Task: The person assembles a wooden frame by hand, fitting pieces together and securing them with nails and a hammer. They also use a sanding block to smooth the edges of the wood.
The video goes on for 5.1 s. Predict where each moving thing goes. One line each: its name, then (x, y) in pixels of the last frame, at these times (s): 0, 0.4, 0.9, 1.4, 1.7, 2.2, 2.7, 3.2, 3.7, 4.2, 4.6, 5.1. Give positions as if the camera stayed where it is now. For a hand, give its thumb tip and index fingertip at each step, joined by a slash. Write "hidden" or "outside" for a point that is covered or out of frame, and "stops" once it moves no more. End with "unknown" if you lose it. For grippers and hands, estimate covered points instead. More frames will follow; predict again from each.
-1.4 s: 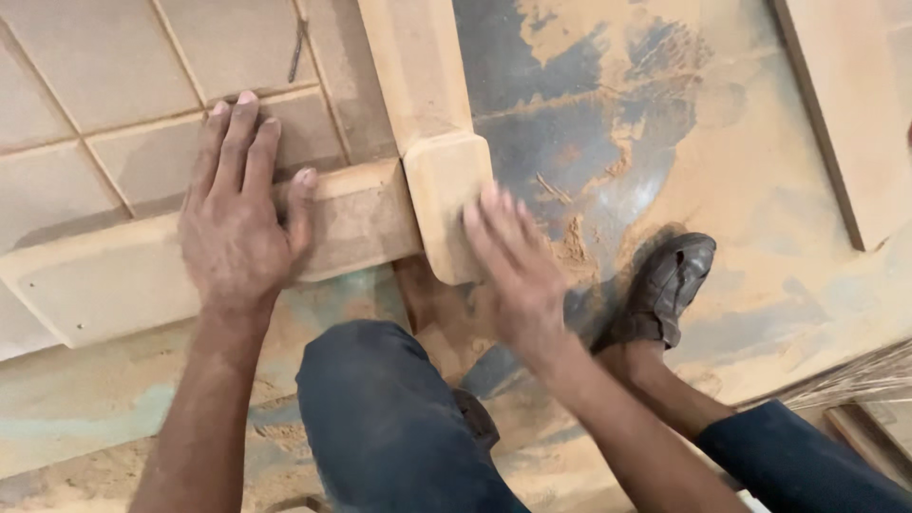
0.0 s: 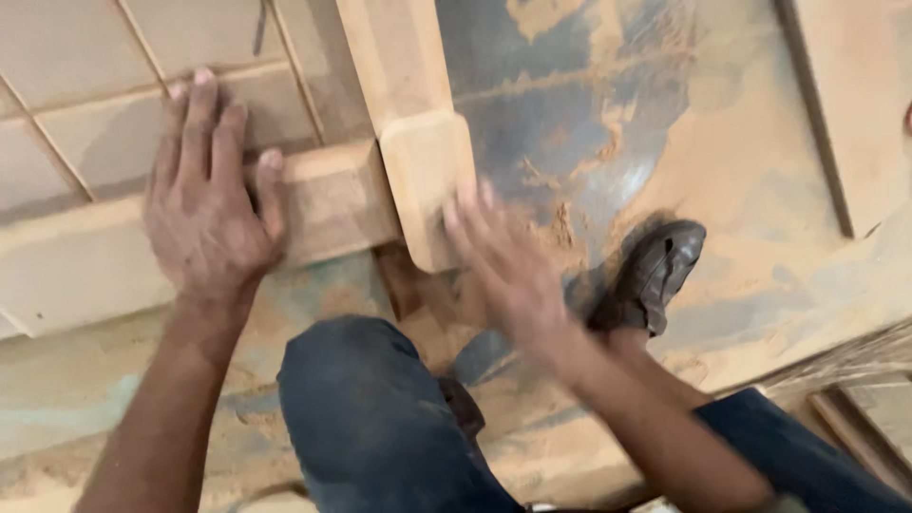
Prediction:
folded piece of sandpaper: hidden (456, 249) (453, 264) (445, 243) (447, 252) (448, 225) (446, 119) (484, 167) (554, 208) (501, 136) outside outside
left hand: (263, 155)/(237, 118) (268, 159)/(232, 118) (264, 161)/(214, 128) (267, 151)/(221, 118) (267, 169)/(234, 137) (269, 159)/(237, 134) (277, 146)/(249, 125) (462, 173)/(420, 91) (474, 167)/(431, 94) (463, 151)/(416, 80) (442, 158)/(407, 93) (436, 156)/(398, 81)
right hand: (468, 216)/(443, 193) (490, 253)/(457, 219) (479, 262)/(450, 236) (472, 229)/(442, 207) (471, 245)/(444, 214) (456, 215)/(442, 187) (488, 216)/(466, 167) (494, 216)/(494, 166) (532, 237)/(552, 153) (515, 211)/(500, 118) outside outside

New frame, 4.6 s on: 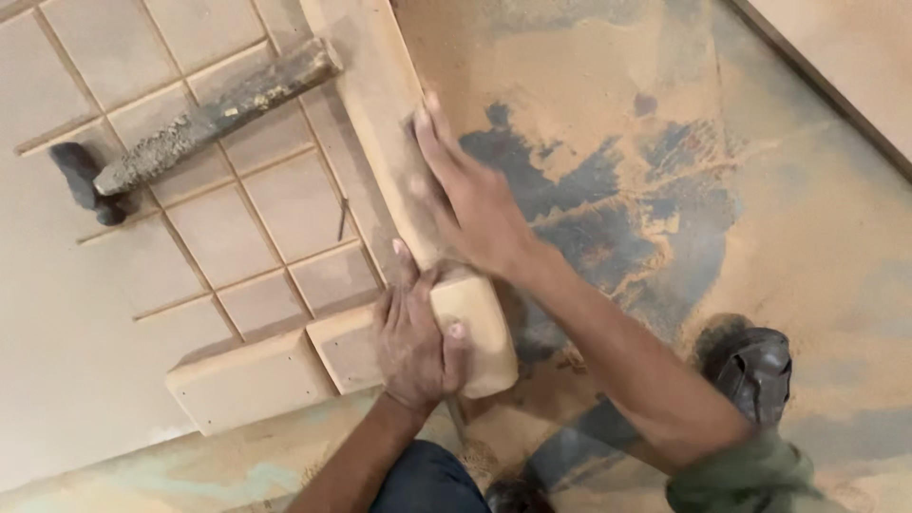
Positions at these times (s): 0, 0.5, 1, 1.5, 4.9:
folded piece of sandpaper: (420, 128) (391, 140) (373, 98) (391, 162) (471, 222)
left hand: (453, 317)/(429, 264) (446, 318)/(419, 260) (446, 302)/(416, 247) (431, 306)/(393, 243) unknown
right hand: (428, 191)/(433, 122) (436, 184)/(392, 144) (379, 111)/(347, 62) (441, 221)/(392, 183) (464, 228)/(466, 222)

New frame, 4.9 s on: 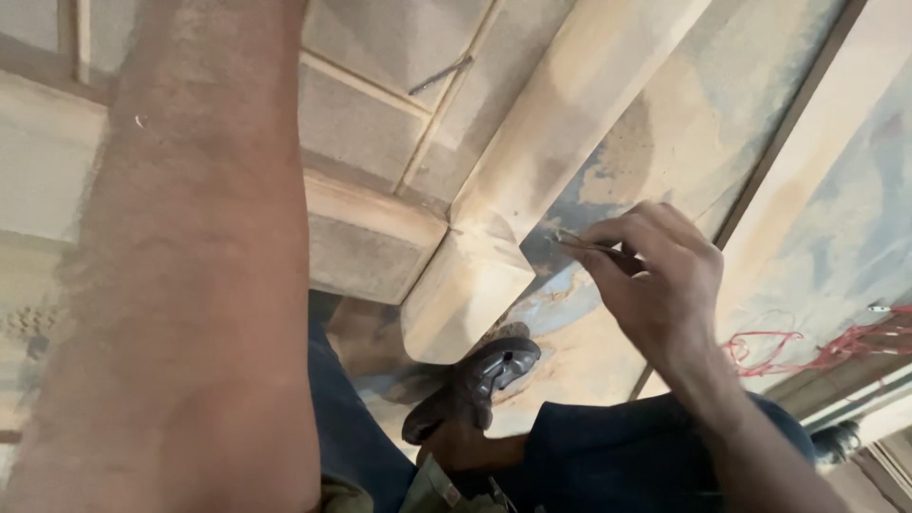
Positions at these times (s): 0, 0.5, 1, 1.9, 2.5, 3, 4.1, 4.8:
folded piece of sandpaper: (587, 245) (618, 251) (580, 251) (552, 250) (555, 228) (551, 246) (547, 235) (533, 240)
right hand: (568, 239)/(582, 240) (589, 249)/(599, 247) (574, 256)/(589, 248) (541, 252)/(548, 247) (547, 215)/(570, 211) (539, 229)/(554, 222) (541, 238)/(543, 236) (522, 234)/(539, 230)

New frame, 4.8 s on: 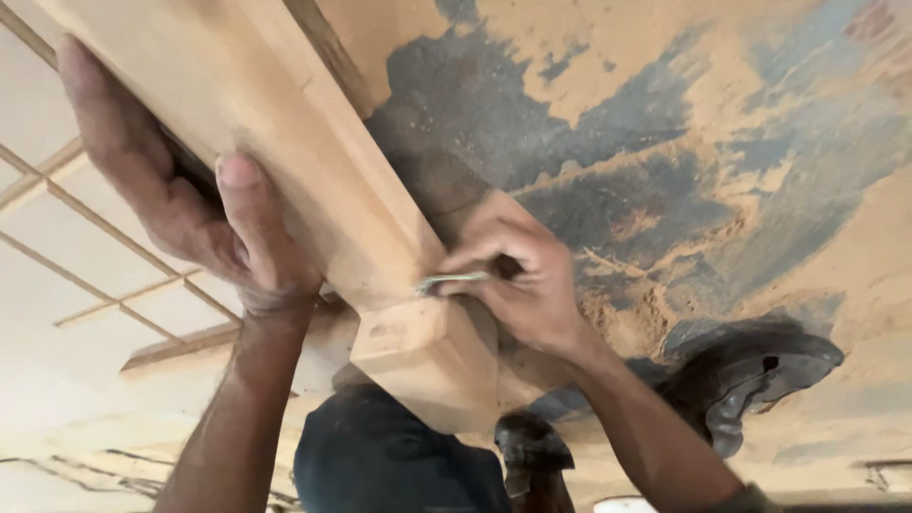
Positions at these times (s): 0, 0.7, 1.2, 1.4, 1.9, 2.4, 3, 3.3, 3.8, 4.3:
folded piece of sandpaper: (450, 281) (450, 339) (456, 327) (497, 263) (453, 309) (448, 317) (505, 316) (358, 310) (376, 297) (284, 355)
left hand: (243, 180)/(81, 90) (238, 162)/(87, 79) (230, 154)/(84, 66) (231, 162)/(79, 79) (240, 164)/(85, 79) (219, 167)/(72, 91) (179, 173)/outside (203, 184)/(88, 127) (186, 195)/(125, 162) (114, 348)/(75, 339)
right hand: (435, 281)/(438, 272) (455, 337)/(448, 324) (462, 351)/(446, 317) (517, 291)/(496, 265) (484, 335)/(475, 313) (463, 339)/(428, 309) (521, 330)/(495, 290) (382, 333)/(356, 301) (369, 306)/(369, 297) (290, 347)/(272, 344)

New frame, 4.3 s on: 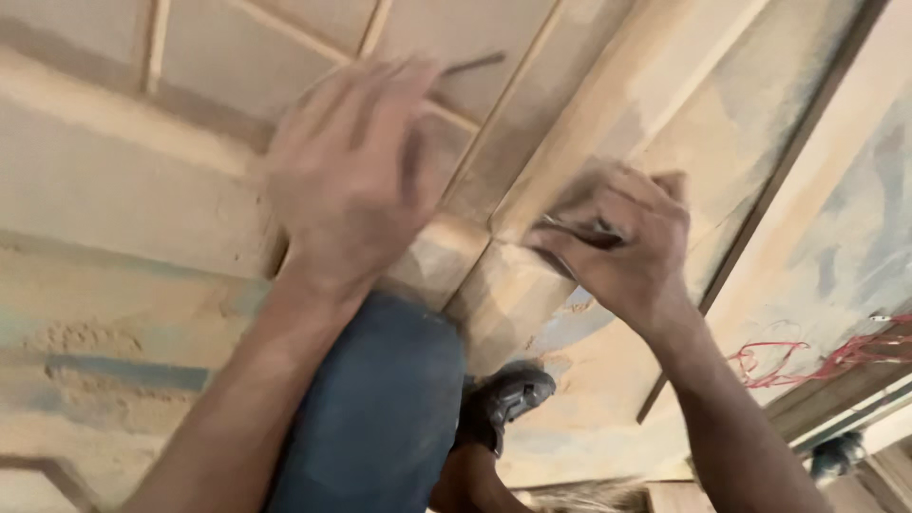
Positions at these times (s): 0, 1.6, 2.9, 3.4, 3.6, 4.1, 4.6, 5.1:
folded piece of sandpaper: (570, 232) hidden hidden hidden hidden hidden (411, 346) hidden
left hand: (439, 97)/(447, 54) (404, 102)/(391, 60) (425, 123)/(408, 80) unknown
right hand: (506, 226)/(536, 217) (511, 335)/(458, 277) (470, 464)/(441, 426) (422, 459)/(401, 432) (465, 496)/(436, 464) (383, 375)/(400, 340) (463, 212)/(462, 209) (460, 201)/(456, 205)

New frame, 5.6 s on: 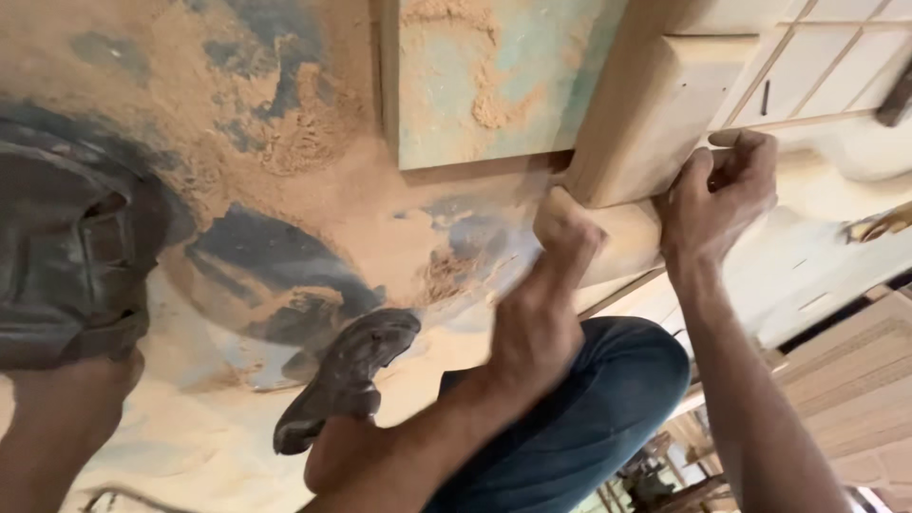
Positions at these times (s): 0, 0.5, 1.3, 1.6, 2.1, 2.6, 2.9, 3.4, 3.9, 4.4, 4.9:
folded piece of sandpaper: hidden hidden hidden hidden (590, 208) (627, 263) (620, 257) (609, 248) (630, 242) (568, 242) (607, 256)
left hand: (558, 270)/(577, 211) (559, 304)/(570, 237) (563, 276)/(587, 218) (573, 284)/(600, 226) (580, 264)/(599, 218) (590, 298)/(618, 246) (589, 282)/(592, 259) (602, 249)/(597, 238) (613, 284)/(623, 249) (556, 256)/(576, 214) (563, 269)/(619, 235)
right hand: (703, 166)/(708, 166) (708, 182)/(718, 168) (706, 170)/(708, 158) (704, 166)/(705, 156) (708, 175)/(709, 166) (709, 166)/(707, 157) (704, 170)/(707, 161) (712, 168)/(710, 162) (723, 168)/(722, 162) (718, 169)/(715, 167) (711, 170)/(713, 164)

